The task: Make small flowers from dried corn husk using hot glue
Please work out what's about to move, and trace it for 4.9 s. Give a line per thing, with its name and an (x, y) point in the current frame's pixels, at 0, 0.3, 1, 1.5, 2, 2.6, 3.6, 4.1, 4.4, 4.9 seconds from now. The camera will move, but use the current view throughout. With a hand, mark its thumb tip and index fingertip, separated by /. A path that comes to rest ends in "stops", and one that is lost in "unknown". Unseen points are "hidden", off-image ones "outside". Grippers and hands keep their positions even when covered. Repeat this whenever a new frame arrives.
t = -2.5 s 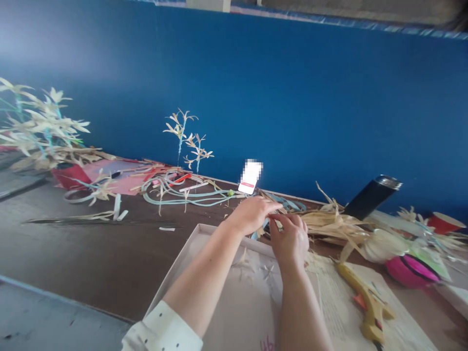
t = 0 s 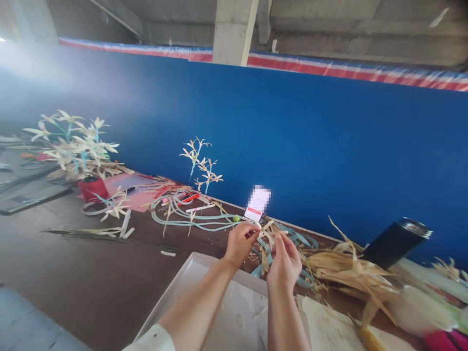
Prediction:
small corn husk flower: (263, 232) (266, 235) (267, 240) stops
left hand: (259, 232)/(260, 232) (259, 235)/(262, 235) (259, 237)/(264, 235) (260, 238)/(265, 236) (261, 238)/(265, 236) (262, 241)/(267, 239) stops

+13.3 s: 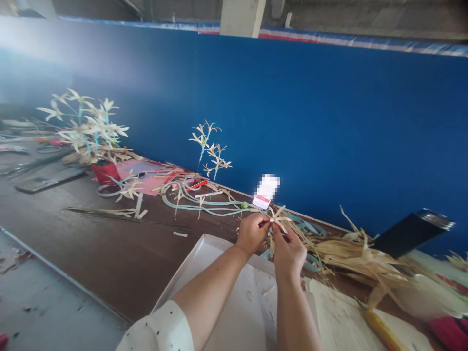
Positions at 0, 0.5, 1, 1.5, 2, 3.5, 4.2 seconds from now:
yellow hot glue gun: (385, 332) (385, 332) (385, 332) (385, 332) (385, 332) (385, 332) outside
right hand: (275, 225)/(276, 223) (278, 225)/(279, 223) (279, 225)/(277, 223) (278, 225)/(277, 220) (280, 223)/(280, 221) outside outside

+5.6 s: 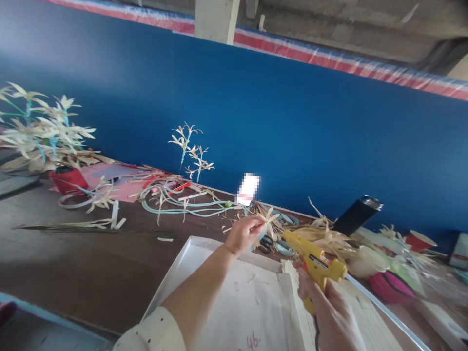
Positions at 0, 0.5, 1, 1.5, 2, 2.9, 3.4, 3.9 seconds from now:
yellow hot glue gun: (314, 259) (312, 260) (311, 259) (313, 260) (312, 257) (301, 253) stops
left hand: (264, 227)/(266, 225) (266, 229)/(268, 227) (267, 230)/(270, 227) (266, 229)/(270, 228) (270, 224)/(269, 227) (269, 224)/(269, 234) stops
right hand: (304, 270)/(300, 276) (297, 266)/(295, 272) (297, 266)/(294, 269) (298, 267)/(296, 273) (293, 260)/(295, 269) (287, 258)/(287, 263) (287, 259)/(288, 267) (287, 259)/(288, 270)

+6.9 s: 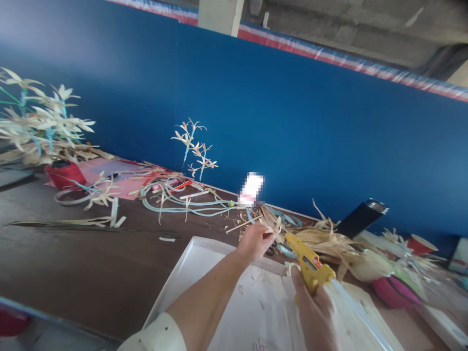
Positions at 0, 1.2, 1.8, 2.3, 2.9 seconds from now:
yellow hot glue gun: (309, 262) (312, 264) (312, 264) (315, 265) (317, 266)

